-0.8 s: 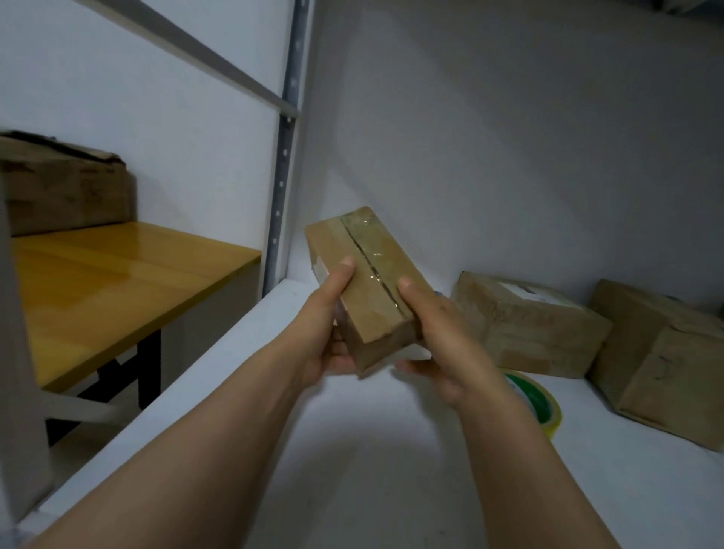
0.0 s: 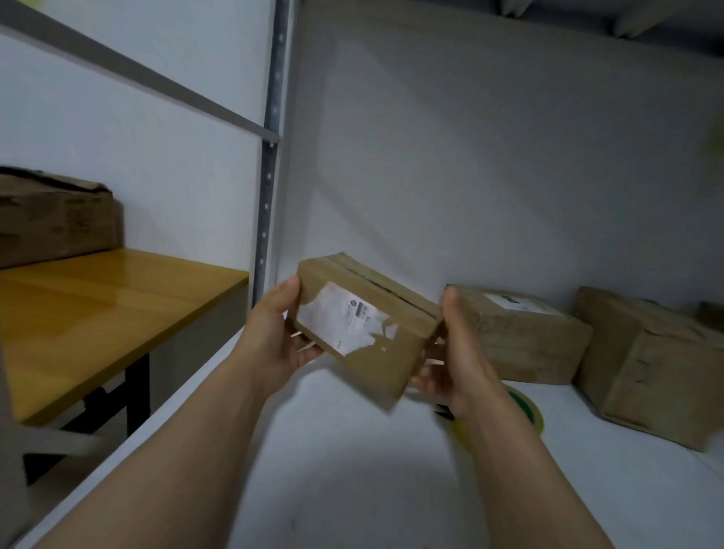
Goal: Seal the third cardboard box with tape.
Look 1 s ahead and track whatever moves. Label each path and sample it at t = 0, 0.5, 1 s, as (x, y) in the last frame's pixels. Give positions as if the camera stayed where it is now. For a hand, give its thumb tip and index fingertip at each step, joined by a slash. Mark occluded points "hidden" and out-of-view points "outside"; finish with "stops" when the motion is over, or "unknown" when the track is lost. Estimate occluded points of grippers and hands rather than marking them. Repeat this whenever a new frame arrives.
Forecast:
left hand: (299, 279)/(313, 291) (316, 315)/(319, 320) (339, 319)/(342, 313)
right hand: (445, 289)/(405, 323) (394, 344)/(405, 336) (385, 335)/(384, 330)

